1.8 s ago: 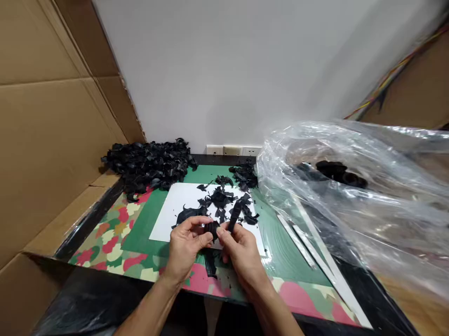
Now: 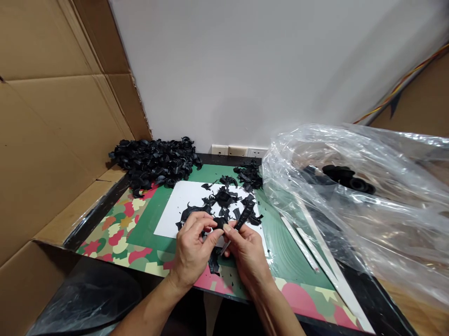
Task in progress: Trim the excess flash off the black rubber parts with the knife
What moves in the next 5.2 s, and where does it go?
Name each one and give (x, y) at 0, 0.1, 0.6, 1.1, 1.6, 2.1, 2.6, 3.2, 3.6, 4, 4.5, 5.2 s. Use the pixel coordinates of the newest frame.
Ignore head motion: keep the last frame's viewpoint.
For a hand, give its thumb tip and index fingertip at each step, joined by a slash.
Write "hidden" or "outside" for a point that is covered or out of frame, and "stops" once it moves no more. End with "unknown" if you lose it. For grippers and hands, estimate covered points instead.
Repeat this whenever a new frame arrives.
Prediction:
black ribbed rubber ring part: (218, 225) (218, 225) (218, 226) (219, 223) (210, 224) (212, 227) (213, 226) (211, 226) (210, 228) (210, 228) (210, 230) (211, 232)
knife with black wrapped handle: (238, 226) (238, 226) (235, 226) (240, 224) (236, 244) (241, 231) (243, 230) (241, 226) (267, 234) (256, 229) (257, 232) (247, 250)
left hand: (217, 227)/(217, 228) (216, 227)/(218, 229) (211, 225)/(216, 233) (207, 220)/(209, 224) (214, 229)/(207, 218) (217, 237)/(215, 220) (220, 235)/(214, 221) (217, 230)/(212, 221) (214, 232)/(213, 224) (215, 232)/(214, 223) (218, 232)/(215, 226) (220, 236)/(219, 229)
right hand: (224, 224)/(227, 228) (223, 225)/(226, 229) (222, 226)/(225, 231) (226, 223)/(228, 226) (218, 236)/(215, 235) (218, 228)/(217, 234) (220, 227)/(220, 236) (223, 221)/(219, 228) (245, 225)/(234, 219) (236, 225)/(228, 225) (235, 228)/(229, 232) (228, 233)/(222, 234)

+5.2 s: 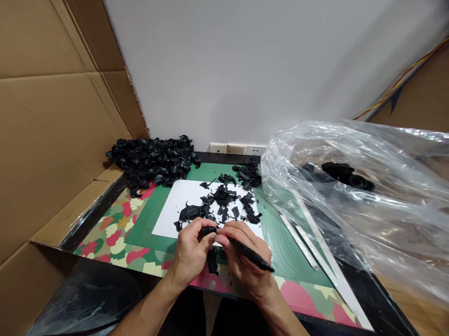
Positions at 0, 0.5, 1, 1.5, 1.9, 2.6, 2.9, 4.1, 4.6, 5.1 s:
black ribbed rubber ring part: (208, 231) (207, 232) (208, 233) (210, 236) stops
knife with black wrapped handle: (245, 250) (267, 232) (255, 235) (251, 252) (272, 238) (258, 239) (241, 233) (270, 258) (265, 246) (260, 244)
right hand: (225, 233)/(219, 234) (241, 226)/(236, 226) (231, 231)/(224, 232) (226, 237)/(220, 240) (245, 230)/(239, 230) (234, 235)/(228, 236) (232, 231)/(223, 245) (244, 235)/(239, 233) (240, 239)/(234, 238) (237, 238)/(231, 238)

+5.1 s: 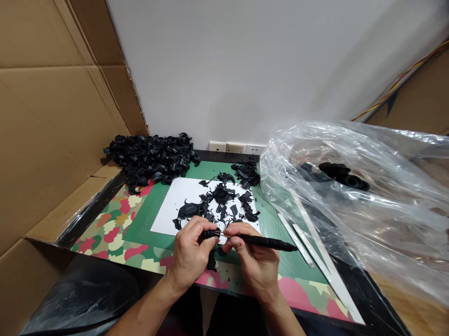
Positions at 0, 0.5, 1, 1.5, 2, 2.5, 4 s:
black ribbed rubber ring part: (211, 234) (212, 229) (207, 224) (209, 226) stops
knife with black wrapped handle: (258, 241) (269, 231) (261, 220) (227, 220) (233, 219) (233, 221) (250, 220)
left hand: (212, 235)/(218, 231) (214, 230)/(218, 226) (210, 227)/(213, 220) (213, 226)/(216, 222) (216, 232)/(218, 219) (216, 227)/(216, 223) (213, 227)/(216, 223)
right hand: (236, 235)/(229, 235) (249, 214)/(244, 215) (240, 216)/(235, 218) (216, 222)/(215, 226) (219, 221)/(223, 229) (218, 220)/(220, 230) (239, 218)/(243, 228)

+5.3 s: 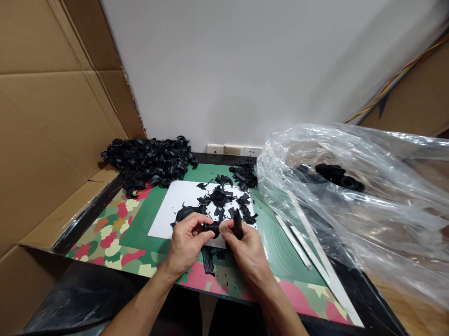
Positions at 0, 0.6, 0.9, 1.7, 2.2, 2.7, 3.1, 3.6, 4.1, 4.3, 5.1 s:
knife with black wrapped handle: (238, 227) (249, 225) (270, 216) (263, 227) (262, 228) (252, 229) (249, 228) (244, 226) (254, 222) (255, 224) (262, 220)
right hand: (220, 224)/(221, 232) (241, 219)/(238, 225) (257, 206)/(257, 219) (244, 221)/(239, 226) (239, 223)/(237, 225) (226, 229)/(226, 227) (225, 228)/(223, 227) (233, 225)/(227, 235) (235, 220)/(232, 222) (231, 223)/(229, 222) (242, 217)/(239, 222)

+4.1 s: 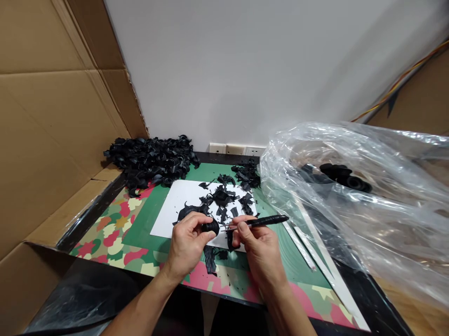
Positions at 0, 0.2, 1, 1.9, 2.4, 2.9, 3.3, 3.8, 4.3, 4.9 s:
black ribbed rubber ring part: (211, 228) (212, 228) (209, 228) (195, 230) (200, 251) (197, 234) (198, 230) (199, 228) (202, 227) (206, 228)
knife with black wrapped handle: (257, 222) (258, 224) (266, 220) (236, 223) (237, 209) (260, 206) (248, 210) (258, 208) (259, 211) (232, 220)
left hand: (211, 232)/(214, 224) (213, 232)/(214, 224) (210, 234)/(213, 224) (194, 229)/(198, 219) (202, 248)/(202, 237) (193, 232)/(201, 224) (195, 229)/(202, 220) (197, 227)/(202, 215) (199, 226)/(205, 217) (204, 227)/(204, 222)
right hand: (238, 220)/(234, 222) (234, 222)/(232, 222) (245, 216)/(242, 222) (220, 228)/(218, 223) (222, 212)/(224, 222) (244, 204)/(244, 218) (241, 212)/(239, 211) (246, 207)/(242, 212) (245, 212)/(242, 217) (219, 222)/(219, 228)

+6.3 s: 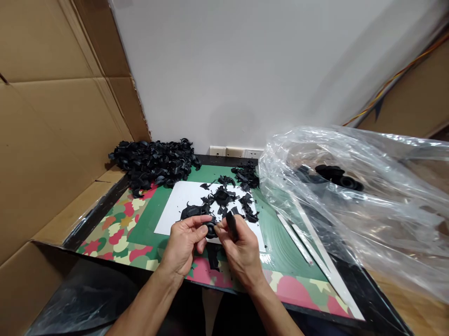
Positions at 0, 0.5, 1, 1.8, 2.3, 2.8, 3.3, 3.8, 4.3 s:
knife with black wrapped handle: (232, 227) (218, 251) (217, 247) (242, 229) (231, 227) (227, 234) (243, 223) (255, 214) (258, 217)
right hand: (221, 226)/(220, 231) (224, 234)/(214, 235) (230, 238)/(219, 240) (223, 229)/(222, 237) (222, 230)/(228, 241) (224, 235)/(225, 240) (222, 226)/(224, 233) (239, 220)/(242, 228) (246, 214)/(240, 214)

